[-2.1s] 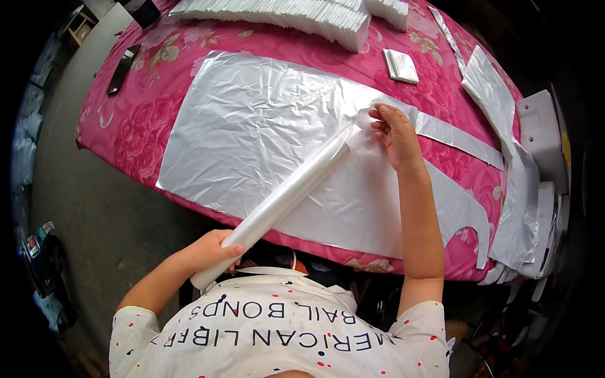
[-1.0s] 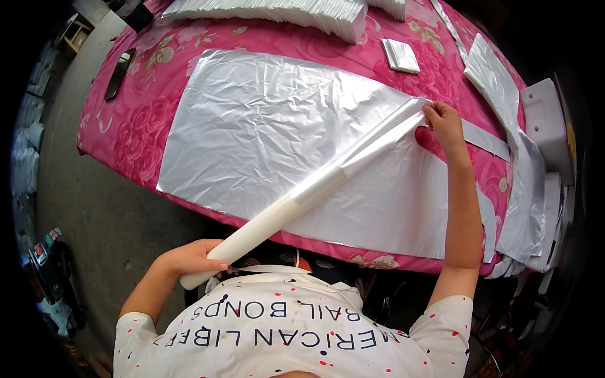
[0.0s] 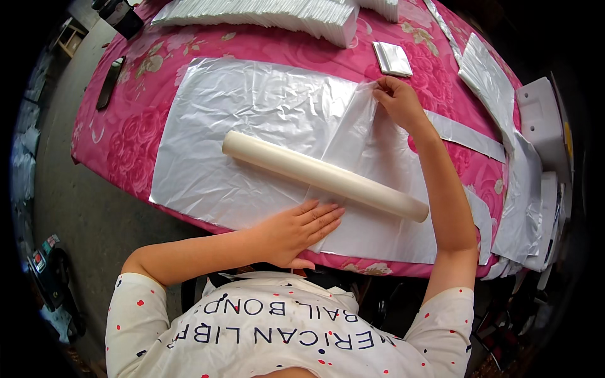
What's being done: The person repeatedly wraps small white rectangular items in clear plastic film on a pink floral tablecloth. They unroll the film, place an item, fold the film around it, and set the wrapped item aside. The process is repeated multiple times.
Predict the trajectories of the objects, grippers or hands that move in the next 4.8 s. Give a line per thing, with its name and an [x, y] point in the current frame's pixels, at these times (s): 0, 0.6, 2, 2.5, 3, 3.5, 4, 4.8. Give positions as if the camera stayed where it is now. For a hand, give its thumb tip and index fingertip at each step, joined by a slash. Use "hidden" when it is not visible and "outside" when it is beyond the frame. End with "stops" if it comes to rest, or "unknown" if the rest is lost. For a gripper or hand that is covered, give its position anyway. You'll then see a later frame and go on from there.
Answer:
white plastic tube: [327, 177] [384, 154] [347, 95] stops
translucent white plastic apron: [352, 146] [340, 170] [329, 190] [343, 149] [338, 150] [341, 158] [329, 198] [328, 161]
left hand: [314, 268]/[337, 219] [314, 272]/[339, 226] [305, 234]/[325, 206] [315, 179]/[314, 139] [326, 208]/[331, 168] [314, 193]/[320, 185] [304, 212]/[322, 193] [309, 179]/[298, 131]
right hand: [373, 91]/[373, 86] [401, 184]/[412, 159] [343, 218]/[332, 199] [349, 171]/[347, 181] [350, 177]/[360, 150] [357, 173]/[344, 157] [344, 209]/[336, 197] [339, 165]/[347, 181]

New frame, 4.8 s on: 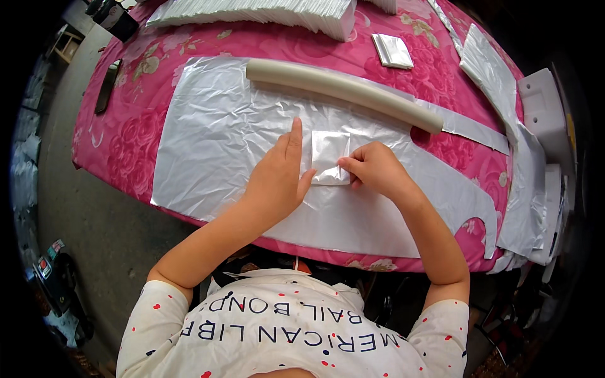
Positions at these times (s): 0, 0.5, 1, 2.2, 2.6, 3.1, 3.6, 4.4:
white plastic tube: [348, 89] [348, 89] [348, 89] [348, 89] [348, 89] [348, 89] [365, 135] [395, 192]
translucent white plastic apron: [330, 158] [341, 161] [325, 160] [393, 50] [392, 51] [390, 48] [405, 53] [405, 53]
translucent white plastic apron: [265, 144] [265, 144] [265, 144] [265, 144] [265, 144] [265, 144] [265, 144] [345, 162]
left hand: [311, 176]/[299, 127] [347, 195]/[338, 136] [284, 234]/[295, 223] [260, 249]/[264, 233] [261, 251]/[267, 232] [263, 253]/[271, 237] [331, 207]/[348, 173] [376, 254]/[392, 220]
right hand: [342, 160]/[351, 177] [343, 170]/[351, 177] [314, 164]/[320, 130] [402, 54]/[404, 54] [402, 58]/[407, 53] [378, 55]/[389, 41] [373, 198]/[392, 163] [486, 218]/[487, 219]

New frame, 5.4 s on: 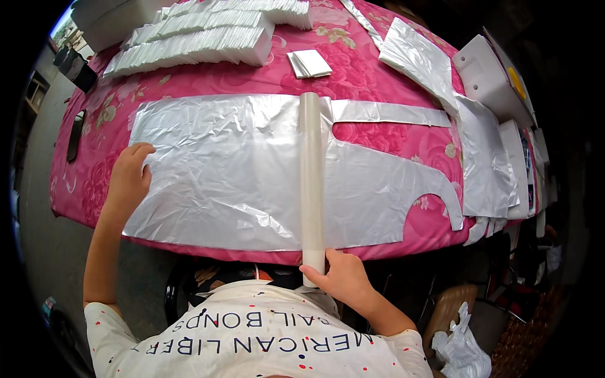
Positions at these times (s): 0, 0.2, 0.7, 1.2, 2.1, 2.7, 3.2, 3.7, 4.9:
white plastic tube: [313, 184] [316, 186] [321, 184] [321, 184] [321, 184] [301, 187] [165, 188] [133, 178] [223, 223]
translucent white plastic apron: [269, 175] [272, 177] [259, 170] [262, 167] [251, 158] [279, 171] [195, 170] [163, 166] [248, 198]
left hand: [147, 168]/[152, 153] [265, 192]/[280, 166] [302, 198]/[304, 165] [302, 201]/[303, 167] [306, 186]/[307, 157] [267, 100]/[277, 100] [116, 231]/[129, 217] [161, 256]/[133, 229] [202, 274]/[212, 271]
right hand: [304, 269]/[325, 262] [309, 267]/[322, 264] [316, 163]/[326, 186] [424, 103]/[420, 94] [188, 187]/[182, 152] [301, 209]/[293, 171] [170, 199]/[167, 177] [131, 173]/[143, 135] [283, 100]/[279, 105]

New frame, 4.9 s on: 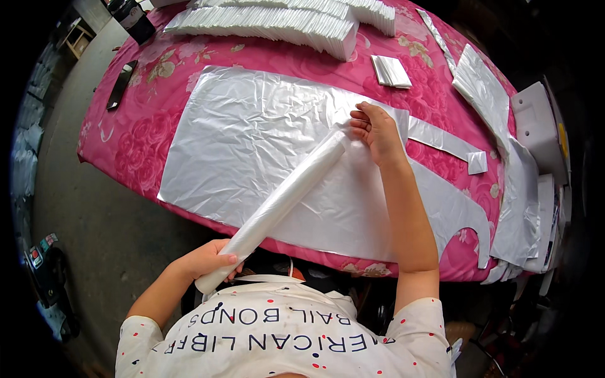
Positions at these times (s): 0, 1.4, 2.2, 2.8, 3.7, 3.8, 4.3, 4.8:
white plastic tube: [272, 210] [321, 201] [330, 188] [334, 203] [342, 116] stops
translucent white plastic apron: [293, 187] [342, 160] [337, 157] [328, 167] [322, 183] [322, 189] [322, 193] [332, 150]
left hand: [240, 258]/[247, 255] [285, 210]/[301, 183] [314, 268]/[334, 223] [303, 261]/[328, 230] [291, 254]/[308, 247] [293, 252]/[309, 244] [303, 226]/[317, 190] [325, 207]/[325, 161]
right hand: [363, 102]/[356, 106] [384, 105]/[383, 107] [357, 201]/[350, 172] [351, 215]/[342, 189] [340, 221]/[319, 203] [338, 224]/[319, 204] [333, 212]/[326, 198] [337, 173]/[342, 186]

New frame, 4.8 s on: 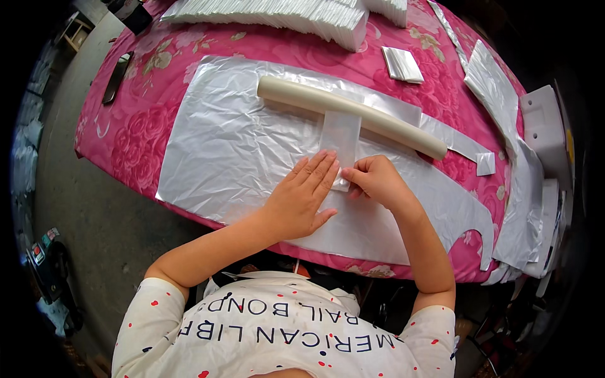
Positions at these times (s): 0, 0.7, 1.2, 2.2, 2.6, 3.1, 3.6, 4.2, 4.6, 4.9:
white plastic tube: [354, 112] [354, 112] [354, 112] [354, 112] [354, 112] [354, 112] [354, 112] [354, 112] [354, 112] [349, 144]
translucent white plastic apron: [340, 146] [338, 155] [332, 188] [328, 169] [336, 170] [324, 169] [253, 236] [407, 67] [413, 68] [413, 68]
left hand: [331, 207]/[333, 159] [321, 193]/[330, 163] [313, 225]/[321, 211] [312, 181]/[297, 137] [340, 204]/[328, 144] [323, 215]/[308, 155] [248, 246]/[259, 249] [267, 242]/[269, 220] [276, 239]/[282, 218] [312, 239]/[323, 219]
right hand: [344, 171]/[349, 184] [350, 178]/[344, 152] [348, 195]/[338, 185] [336, 175]/[345, 190] [336, 177]/[346, 190] [335, 190]/[341, 171] [240, 246]/[239, 208] [413, 75]/[411, 75] [413, 92]/[421, 83] [403, 179]/[411, 156]

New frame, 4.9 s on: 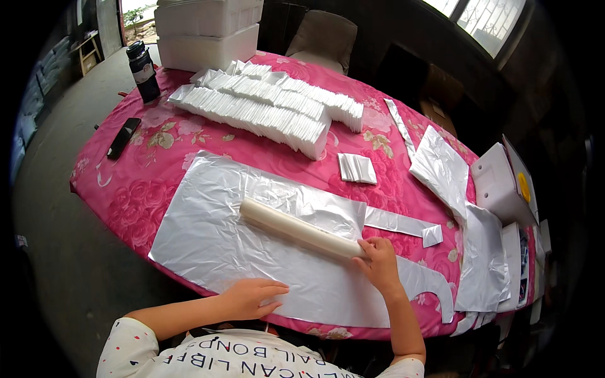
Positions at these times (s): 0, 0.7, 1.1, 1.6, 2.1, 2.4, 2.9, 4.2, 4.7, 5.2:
white plastic tube: [306, 233] [346, 286] [345, 281] [346, 277] [339, 280] [345, 284] [339, 283] [343, 282] [288, 262] [201, 235]
translucent white plastic apron: [298, 253] [298, 253] [300, 244] [281, 239] [280, 242] [283, 241] [276, 239] [289, 240] [287, 235] [210, 222]
left hand: [279, 306]/[287, 291] [342, 333]/[354, 300] [343, 329]/[356, 298] [317, 275]/[316, 277] [248, 243]/[261, 226] [330, 286]/[340, 261] [327, 287]/[335, 261] [334, 215]/[339, 213] [231, 177]/[245, 174] [147, 271]/[155, 265]
right hand: [354, 260]/[360, 241] [429, 289]/[436, 278] [437, 291]/[441, 291] [326, 322]/[326, 308] [324, 332]/[331, 331] [329, 334]/[333, 334] [371, 210]/[359, 215] [353, 283]/[357, 263] [240, 286]/[241, 257] [193, 241]/[189, 219]

